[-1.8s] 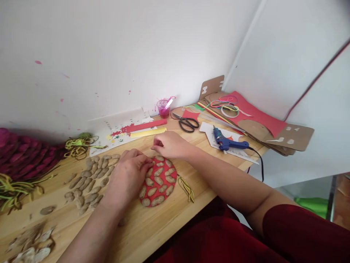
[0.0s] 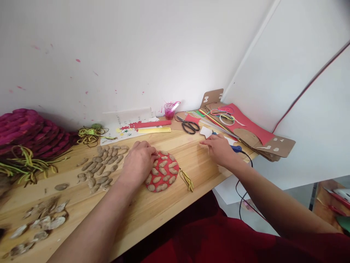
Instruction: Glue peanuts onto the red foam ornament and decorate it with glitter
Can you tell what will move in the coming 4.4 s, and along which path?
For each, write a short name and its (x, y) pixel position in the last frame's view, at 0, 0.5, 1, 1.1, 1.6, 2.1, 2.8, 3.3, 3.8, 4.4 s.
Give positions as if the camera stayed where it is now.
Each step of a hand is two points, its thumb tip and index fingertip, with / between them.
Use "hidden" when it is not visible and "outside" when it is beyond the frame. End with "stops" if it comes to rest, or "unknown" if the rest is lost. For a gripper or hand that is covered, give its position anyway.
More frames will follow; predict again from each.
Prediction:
right hand: (209, 145)/(200, 146) (205, 140)/(198, 140) (210, 152)/(199, 148) (210, 153)/(199, 149) (203, 148)/(201, 148) (200, 148)/(200, 149) (185, 140)/(187, 143) (54, 168)/(52, 172) (99, 146)/(107, 153) (160, 138)/(162, 144)

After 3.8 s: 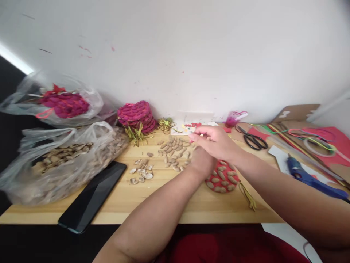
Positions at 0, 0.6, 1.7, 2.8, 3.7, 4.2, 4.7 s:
left hand: (219, 155)/(217, 148) (215, 154)/(216, 155) (212, 150)/(210, 152) (215, 146)/(213, 147) (218, 154)/(221, 151) (218, 154)/(220, 153) (216, 162)/(214, 167)
right hand: (190, 136)/(191, 142) (225, 143)/(225, 150) (210, 155)/(214, 143) (209, 155)/(213, 143) (217, 160)/(214, 144) (217, 160)/(213, 144) (222, 158)/(217, 152)

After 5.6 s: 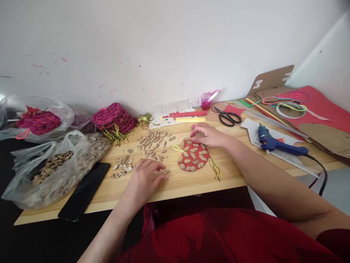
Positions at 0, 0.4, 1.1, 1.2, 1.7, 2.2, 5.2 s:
left hand: (165, 174)/(164, 169) (163, 166)/(164, 167) (136, 157)/(131, 147) (137, 158)/(133, 149) (101, 184)/(116, 182) (132, 204)/(140, 203) (121, 206)/(123, 201)
right hand: (191, 139)/(192, 138) (191, 139)/(191, 137) (192, 138)/(192, 137) (192, 138)/(192, 137) (195, 120)/(196, 121) (113, 152)/(115, 154) (67, 254)/(72, 261)

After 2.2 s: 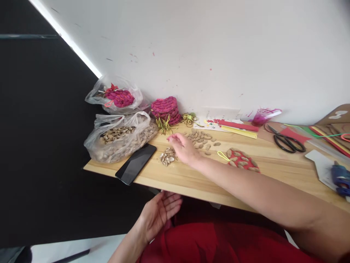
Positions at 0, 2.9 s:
left hand: (166, 191)/(175, 193) (158, 189)/(161, 185)
right hand: (169, 139)/(168, 141) (134, 210)/(133, 218)

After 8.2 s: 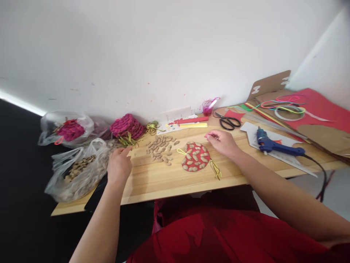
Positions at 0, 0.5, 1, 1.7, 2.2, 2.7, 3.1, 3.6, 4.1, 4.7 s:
round red foam ornament with peanuts and yellow tassel: (195, 157) (196, 157) (199, 146) (216, 117) (209, 119) (203, 122) (203, 122) (200, 127) (201, 125) (211, 119)
left hand: (132, 154)/(133, 152) (191, 169)/(186, 149) (187, 156)/(187, 141) (191, 130)/(188, 126) (186, 131)/(184, 127) (187, 131)/(184, 129) (182, 129)/(181, 125) (186, 131)/(185, 135) (191, 135)/(191, 132) (188, 133)/(189, 132)
right hand: (207, 136)/(205, 138) (199, 144)/(203, 144) (202, 137)/(205, 132) (222, 120)/(225, 120) (215, 121)/(217, 120) (211, 125)/(210, 122) (211, 126)/(210, 123) (208, 128)/(208, 126) (209, 127)/(210, 126) (217, 122)/(218, 121)

